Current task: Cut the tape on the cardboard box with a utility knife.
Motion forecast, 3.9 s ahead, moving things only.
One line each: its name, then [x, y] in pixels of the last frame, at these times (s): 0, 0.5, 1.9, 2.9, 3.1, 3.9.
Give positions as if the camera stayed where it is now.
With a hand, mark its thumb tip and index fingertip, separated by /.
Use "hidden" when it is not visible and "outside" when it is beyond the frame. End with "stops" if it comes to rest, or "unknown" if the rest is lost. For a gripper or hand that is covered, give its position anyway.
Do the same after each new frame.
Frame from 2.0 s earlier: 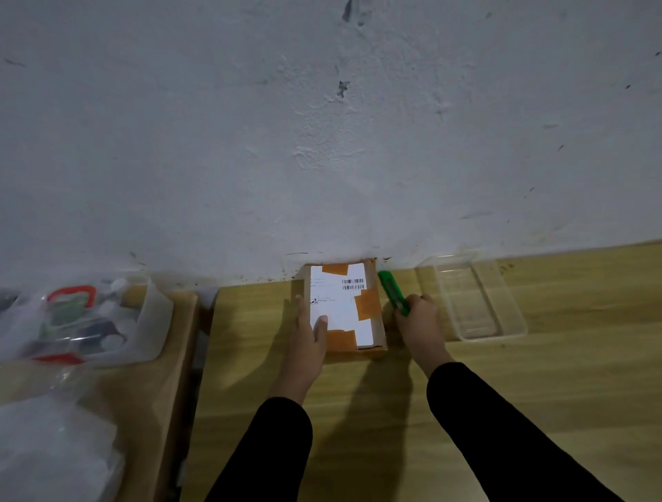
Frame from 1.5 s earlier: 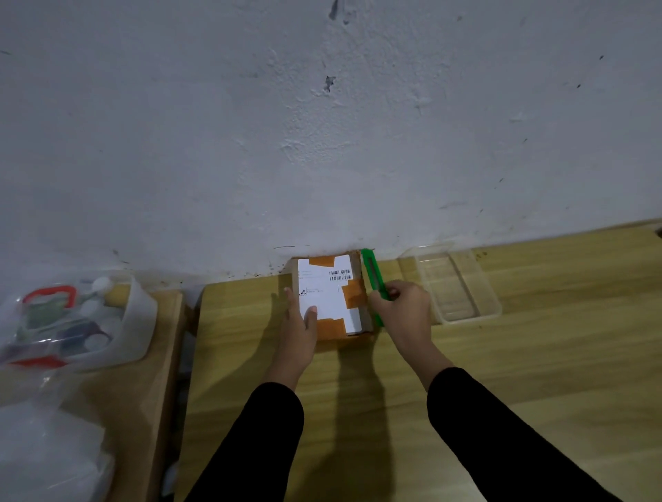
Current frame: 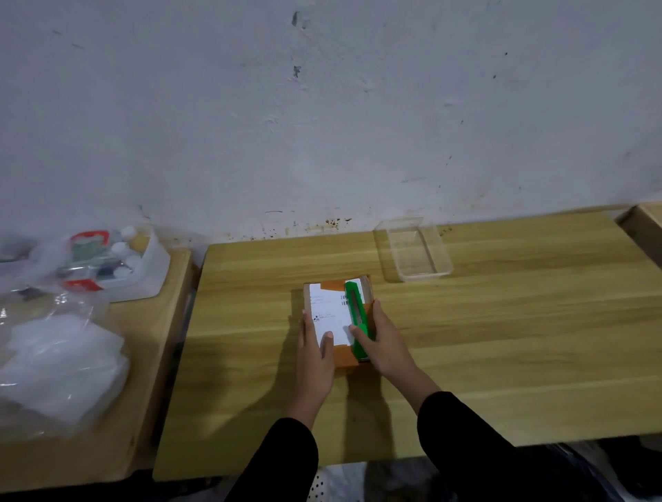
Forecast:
cardboard box with orange tape: [337, 321] [314, 309] [309, 294] [317, 297] [316, 295] [325, 296]
green utility knife: [357, 316] [363, 295] [344, 263] [370, 280] stops
left hand: [330, 331]/[306, 307] [283, 302]/[275, 285] [277, 288]/[254, 277] [292, 279]/[281, 259] [294, 275]/[285, 253] [313, 297]/[289, 279]
right hand: [349, 322]/[376, 296] [367, 309]/[361, 288] [354, 270]/[348, 256] [379, 292]/[377, 271] [375, 287]/[374, 266] [379, 288]/[374, 276]

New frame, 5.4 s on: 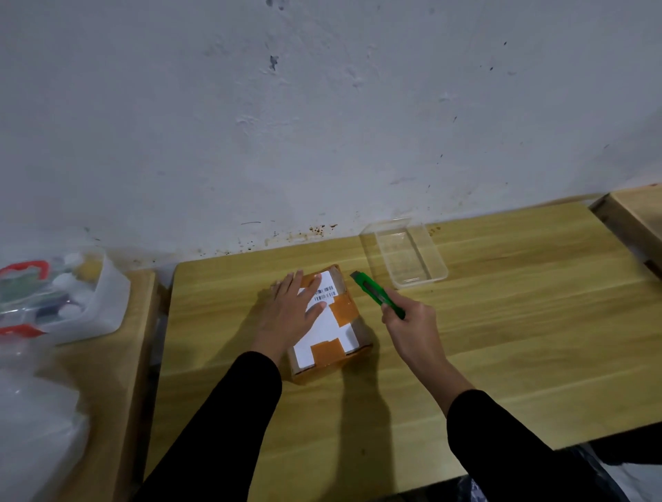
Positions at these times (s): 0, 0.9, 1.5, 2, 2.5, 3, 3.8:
cardboard box with orange tape: [325, 321] [326, 310] [326, 309] [326, 309] [325, 310] [323, 315] [289, 299]
green utility knife: [376, 293] [384, 296] [379, 291] [385, 305] [406, 327] [396, 308] [357, 274]
left hand: [322, 297]/[316, 269] [311, 317]/[273, 300] [310, 316]/[271, 301] [309, 316]/[269, 303] [309, 317]/[271, 302] [303, 335]/[276, 315] [244, 283]/[238, 271]
right hand: [387, 305]/[385, 284] [395, 304]/[388, 289] [395, 300]/[385, 286] [401, 318]/[393, 297] [420, 341]/[410, 316] [404, 318]/[406, 298] [363, 283]/[366, 269]

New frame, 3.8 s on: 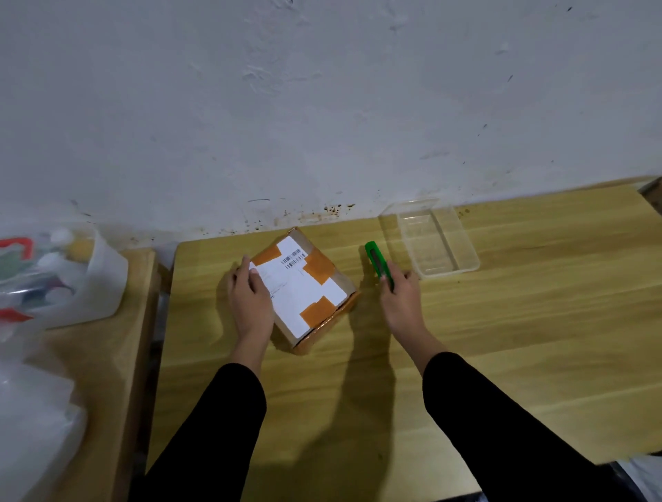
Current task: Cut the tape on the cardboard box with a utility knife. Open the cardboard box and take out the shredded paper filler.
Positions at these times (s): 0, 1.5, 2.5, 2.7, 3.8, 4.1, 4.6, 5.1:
cardboard box with orange tape: [302, 288] [300, 280] [340, 331] [348, 331] [359, 321] stops
green utility knife: [379, 263] [366, 251] stops
left hand: [252, 270]/[246, 256] [285, 314]/[266, 294] [286, 322]/[275, 302] [294, 315]/[286, 296] [300, 321]/[294, 299] [308, 319]/[295, 292] [354, 375]/[346, 298] [351, 368]/[346, 319]
right hand: [385, 273]/[388, 256] [311, 222]/[303, 212] [383, 350]/[380, 344] [381, 361]/[374, 356] [385, 276]/[396, 245] [393, 277]/[402, 247] [368, 367]/[355, 297] [358, 350]/[351, 317]

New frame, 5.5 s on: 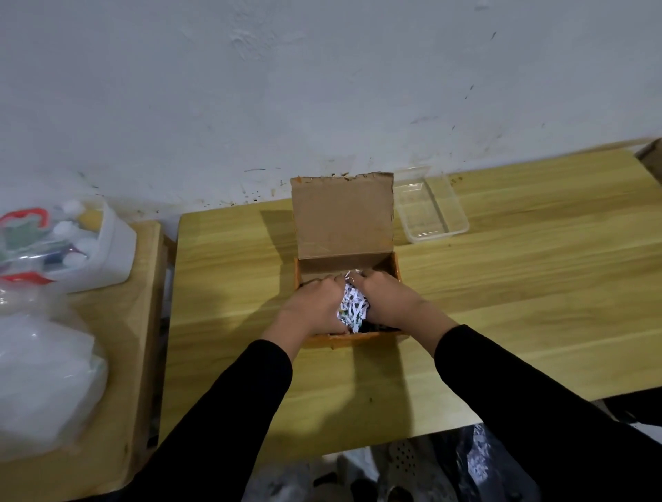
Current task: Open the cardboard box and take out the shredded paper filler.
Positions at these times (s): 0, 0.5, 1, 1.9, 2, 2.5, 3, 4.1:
white shredded paper: [353, 304] [349, 299] [343, 292] [456, 227] [491, 234] [500, 295] [522, 293] [499, 292]
left hand: [343, 324]/[339, 289] [337, 322]/[332, 283] [330, 315]/[328, 274] [451, 259]/[447, 206] [487, 267]/[485, 210] [501, 315]/[497, 262] [522, 303]/[509, 256] [291, 297]/[291, 281]
right hand: [360, 305]/[349, 282] [355, 301]/[345, 273] [340, 299]/[335, 263] [464, 234]/[451, 192] [502, 236]/[489, 200] [519, 306]/[504, 265] [550, 300]/[537, 259] [306, 300]/[302, 282]

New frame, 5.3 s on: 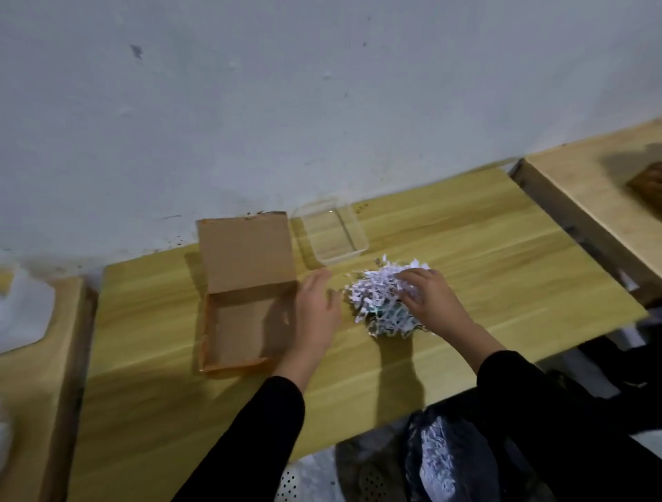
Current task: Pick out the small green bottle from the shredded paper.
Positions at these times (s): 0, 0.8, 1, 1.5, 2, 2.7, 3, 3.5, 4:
white shredded paper: [387, 298] [403, 291] [406, 292] [401, 291] [398, 285] [392, 282] [390, 292] stops
small green bottle with gold carton: hidden [405, 304] [405, 304] [405, 304] [395, 303] [405, 288] [406, 217] [373, 221] [376, 226]
left hand: [332, 288]/[332, 271] [391, 291]/[394, 273] [362, 280]/[363, 273] [387, 284]/[385, 284] [375, 283]/[374, 277] [368, 286]/[366, 274] [373, 294]/[367, 276] [377, 294]/[366, 275] [386, 284]/[385, 262]
right hand: [402, 294]/[396, 280] [423, 285]/[415, 275] [455, 288]/[448, 280] [427, 279]/[425, 272] [407, 304]/[401, 298] [404, 303]/[405, 278] [403, 226]/[409, 211] [367, 220]/[380, 223] [418, 281]/[416, 275]

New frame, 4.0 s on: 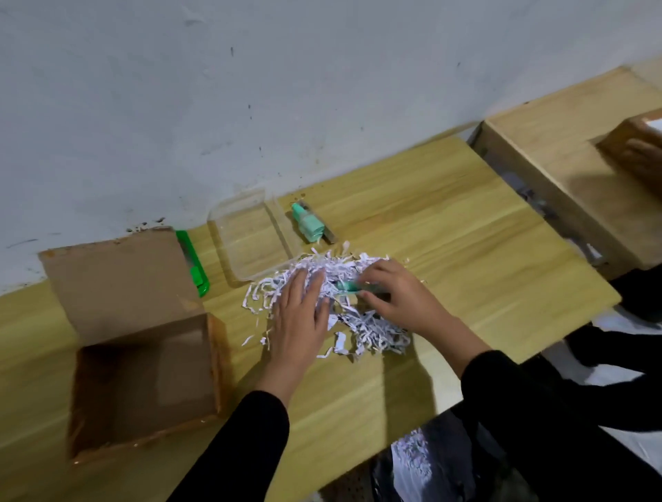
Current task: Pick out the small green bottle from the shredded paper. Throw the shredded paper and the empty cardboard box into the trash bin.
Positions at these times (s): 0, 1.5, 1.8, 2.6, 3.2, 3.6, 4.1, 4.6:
white shredded paper: [336, 298] [336, 298] [336, 298] [336, 298] [336, 298] [333, 303] [328, 304] [403, 352]
small green bottle with gold carton: [360, 288] [354, 293] [361, 284] [337, 202] [338, 215] stops
left hand: [324, 298]/[321, 270] [312, 314]/[304, 286] [312, 314]/[303, 287] [313, 316]/[305, 296] [310, 311]/[299, 289] [332, 335]/[293, 275] [315, 320]/[315, 274] [369, 353]/[391, 324]
right hand: [361, 293]/[358, 284] [359, 311]/[354, 274] [364, 298]/[359, 273] [334, 203]/[343, 192] [347, 254]/[349, 224] [366, 364]/[365, 270] [348, 324]/[331, 277] [422, 371]/[403, 330]

